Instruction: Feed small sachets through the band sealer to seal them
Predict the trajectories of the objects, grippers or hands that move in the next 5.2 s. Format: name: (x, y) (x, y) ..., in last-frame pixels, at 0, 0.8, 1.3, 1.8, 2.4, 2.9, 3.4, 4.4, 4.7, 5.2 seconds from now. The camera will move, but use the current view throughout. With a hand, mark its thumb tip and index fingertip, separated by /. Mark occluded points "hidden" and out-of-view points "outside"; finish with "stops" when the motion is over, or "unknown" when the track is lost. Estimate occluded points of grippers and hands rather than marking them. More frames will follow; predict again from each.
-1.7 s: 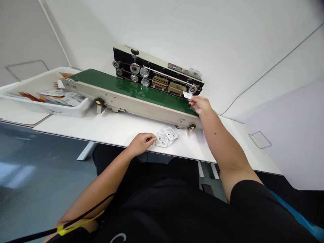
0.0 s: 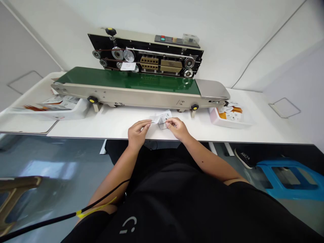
small white sachet: (158, 120) (159, 126) (162, 127) (161, 132) (160, 135) (157, 133) (173, 95) (159, 70) stops
small white sachet: (166, 116) (166, 116) (166, 116) (166, 116) (166, 116) (166, 116) (166, 116) (166, 116) (156, 120) (158, 122)
left hand: (150, 125)/(152, 124) (153, 126)/(152, 119) (157, 133)/(160, 129) (157, 130)/(155, 127) (156, 130)/(156, 134) (153, 127)/(154, 130) (153, 127)/(152, 125) (153, 128)/(153, 129) stops
right hand: (166, 125)/(165, 124) (165, 128)/(162, 126) (168, 125)/(168, 121) (166, 129)/(166, 122) (166, 127)/(166, 128) (165, 133)/(166, 133) (185, 97)/(187, 97) (193, 71)/(195, 73) (162, 123)/(160, 116) (165, 122)/(161, 118)

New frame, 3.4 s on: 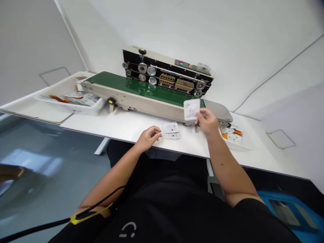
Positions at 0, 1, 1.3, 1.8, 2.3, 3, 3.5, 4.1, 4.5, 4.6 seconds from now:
small white sachet: (191, 109) (187, 90) (187, 90) (187, 90) (187, 90) (187, 90) (187, 90) (187, 90) (187, 90) hidden
small white sachet: (171, 128) (171, 128) (170, 128) (169, 131) (169, 132) (164, 142) (167, 135) stops
right hand: (196, 113)/(197, 113) (204, 93)/(205, 94) (169, 132)/(168, 126) (172, 132)/(169, 127) (171, 133)/(173, 127) (168, 139)/(165, 133) (171, 136)/(169, 133) (171, 134)/(171, 135) stops

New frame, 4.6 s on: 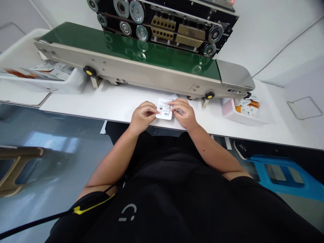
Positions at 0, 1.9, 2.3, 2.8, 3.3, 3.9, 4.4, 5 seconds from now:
small white sachet: (165, 110) (195, 33) stops
small white sachet: (171, 102) (171, 102) (171, 102) (171, 102) (171, 102) (172, 105) (169, 107) (167, 112)
left hand: (160, 114)/(158, 114) (160, 112)/(159, 112) (160, 112)/(159, 111) (161, 111)/(159, 111) (161, 112)/(158, 111) (161, 112)/(157, 103) (163, 114)/(158, 114) (164, 124)/(156, 122)

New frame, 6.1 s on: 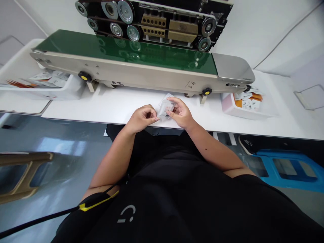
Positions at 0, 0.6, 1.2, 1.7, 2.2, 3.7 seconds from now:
small white sachet: (165, 109) (170, 105) (168, 107) (170, 106) (168, 107) (199, 44)
left hand: (161, 119)/(155, 118) (159, 114)/(157, 112) (157, 114)/(159, 116) (157, 113)/(159, 114) (156, 112)/(157, 115) (161, 121)/(160, 120)
right hand: (166, 112)/(165, 100) (170, 108)/(173, 96) (166, 110)/(168, 97) (167, 108)/(170, 96) (168, 110)/(169, 97) (204, 42)/(211, 39)

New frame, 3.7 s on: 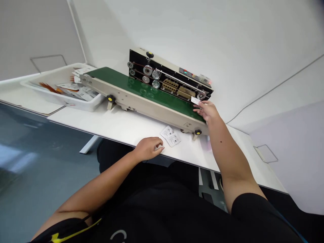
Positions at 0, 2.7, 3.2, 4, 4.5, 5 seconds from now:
small white sachet: (195, 101) (117, 77) hidden hidden hidden hidden
small white sachet: (173, 140) (166, 134) (170, 134) (185, 136) (193, 134) (186, 143)
right hand: (199, 102)/(204, 102) (172, 142)/(171, 140) (167, 142)/(169, 131) (181, 135)/(179, 133) (182, 135)/(182, 128) (179, 137)/(179, 137)

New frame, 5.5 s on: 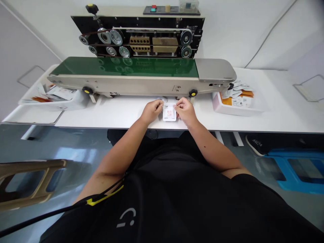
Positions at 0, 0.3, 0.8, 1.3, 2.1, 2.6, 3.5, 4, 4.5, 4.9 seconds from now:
small white sachet: (170, 112) (169, 111) (163, 107) (147, 84) (112, 42) stops
small white sachet: (164, 109) (164, 109) (164, 109) (164, 109) (164, 109) (171, 109) (161, 106) (164, 100) (161, 107) (169, 99)
left hand: (162, 105)/(163, 108) (162, 104)/(163, 107) (160, 102)/(161, 106) (162, 104)/(162, 108) (162, 107)/(163, 109) (170, 114)/(171, 106) (158, 99)/(159, 98) (156, 97)/(154, 98) (154, 104)/(154, 103) (157, 100)/(158, 101)
right hand: (173, 105)/(178, 106) (173, 105)/(177, 104) (168, 108)/(170, 108) (178, 79)/(181, 79) (193, 49)/(196, 42) (172, 106)/(171, 106) (165, 109)/(164, 108) (169, 103)/(169, 103) (164, 112)/(166, 104) (169, 104)/(175, 104)

